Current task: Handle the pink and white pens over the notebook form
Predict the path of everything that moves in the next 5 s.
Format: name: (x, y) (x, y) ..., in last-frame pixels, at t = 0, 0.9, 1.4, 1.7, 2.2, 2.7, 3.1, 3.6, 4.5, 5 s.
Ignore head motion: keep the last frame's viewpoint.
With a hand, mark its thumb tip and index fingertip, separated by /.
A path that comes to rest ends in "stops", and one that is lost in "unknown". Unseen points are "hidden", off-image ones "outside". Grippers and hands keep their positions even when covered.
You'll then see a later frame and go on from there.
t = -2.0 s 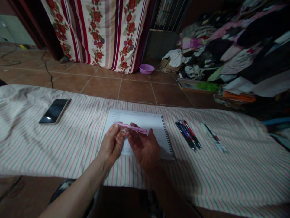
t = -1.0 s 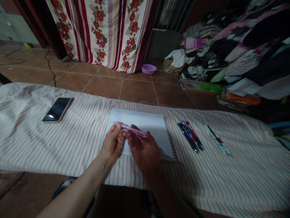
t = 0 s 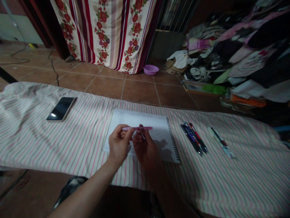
pink pen: (137, 128) (162, 129) (168, 128) (166, 129) (156, 129) (152, 130) (149, 134) (148, 131) (142, 131) (137, 134)
left hand: (134, 129)/(130, 129) (137, 141)/(141, 139) (136, 141)/(140, 140) (135, 141)/(138, 140) (135, 140)/(137, 141) (135, 137)/(135, 132) (138, 140)/(139, 136) (139, 135)/(136, 129) (129, 128)/(129, 124) (128, 127)/(128, 124)
right hand: (144, 128)/(141, 126) (153, 126)/(152, 127) (159, 127)/(156, 129) (157, 127)/(154, 129) (148, 127)/(146, 129) (148, 127)/(144, 131) (144, 133)/(143, 137) (155, 129)/(150, 130) (149, 132)/(147, 131) (144, 140)/(144, 144)

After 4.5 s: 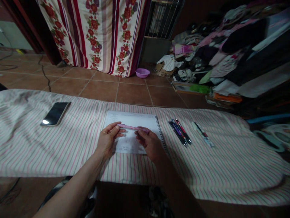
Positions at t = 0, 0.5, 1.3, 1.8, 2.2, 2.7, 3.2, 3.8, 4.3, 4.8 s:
pink pen: (133, 128) (128, 131) (128, 137) (125, 137) (125, 138) (124, 137) (124, 136) (124, 134) (133, 135) (134, 133)
left hand: (121, 127)/(121, 123) (120, 125)/(120, 123) (120, 129)/(123, 126) (120, 130)/(122, 128) (119, 129)/(121, 129) (119, 128)/(119, 128) (119, 126)/(121, 125) (126, 129)/(127, 130) (135, 139)/(135, 135) (134, 138)/(136, 138)
right hand: (139, 129)/(138, 129) (135, 136)/(135, 139) (133, 139)/(130, 150) (132, 141)/(131, 150) (130, 141)/(130, 151) (128, 139)/(126, 149) (128, 139)/(124, 148) (132, 135)/(125, 145) (136, 129)/(135, 133) (137, 130)/(133, 127)

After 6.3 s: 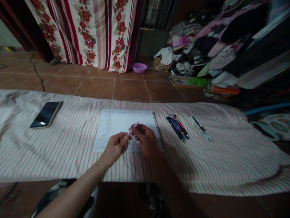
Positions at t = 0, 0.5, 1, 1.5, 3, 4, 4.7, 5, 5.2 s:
left hand: (131, 136)/(130, 140) (131, 135)/(130, 140) (131, 136)/(130, 141) (129, 138)/(130, 139) (125, 138)/(128, 134) (126, 141)/(126, 134) (125, 140)/(127, 140) stops
right hand: (132, 128)/(131, 128) (131, 128)/(132, 129) (134, 126)/(131, 124) (136, 124)/(134, 126) (137, 126)/(143, 137) (136, 128)/(142, 139) (134, 131)/(136, 139) (132, 130)/(134, 137) (133, 130)/(134, 136)

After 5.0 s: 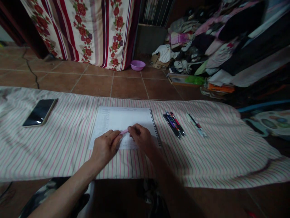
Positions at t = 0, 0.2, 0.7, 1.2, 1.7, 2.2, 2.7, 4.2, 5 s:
right hand: (129, 127)/(131, 135) (129, 128)/(131, 133) (129, 127)/(129, 130) (130, 125)/(129, 126) (129, 123)/(130, 130) (128, 123)/(127, 125) (127, 126)/(126, 124) (131, 122)/(131, 123) (132, 123)/(132, 122)

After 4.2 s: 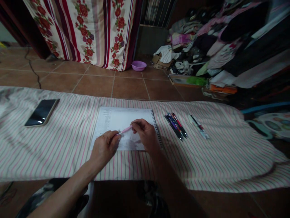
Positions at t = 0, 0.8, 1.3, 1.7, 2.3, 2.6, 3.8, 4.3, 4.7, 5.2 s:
pink pen: (127, 130) (128, 128) (137, 123) (140, 122) (140, 123) (140, 124) (139, 125) (146, 130) stops
right hand: (132, 123)/(132, 125) (133, 124)/(133, 123) (141, 120)/(140, 117) (144, 119)/(143, 117) (141, 122)/(139, 120) (142, 122)/(140, 120) (142, 122)/(141, 120) (145, 123)/(147, 121) (145, 126)/(146, 122) (148, 123)/(146, 121)

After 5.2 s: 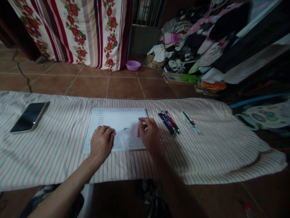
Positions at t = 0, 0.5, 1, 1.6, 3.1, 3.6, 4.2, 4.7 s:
thin white pen refill: (117, 131) (116, 129) (117, 127) (132, 121) (127, 124) (133, 122) stops
left hand: (115, 132)/(114, 132) (111, 131)/(111, 133) (111, 131)/(112, 131) (112, 133)/(111, 131) (116, 131)/(117, 131) (117, 130)/(117, 129) stops
right hand: (141, 122)/(139, 120) (120, 129)/(119, 134) (118, 125)/(118, 129) (136, 117)/(135, 123) (127, 121)/(127, 126) (132, 119)/(131, 123) (134, 120)/(132, 124) (133, 121)/(131, 126)

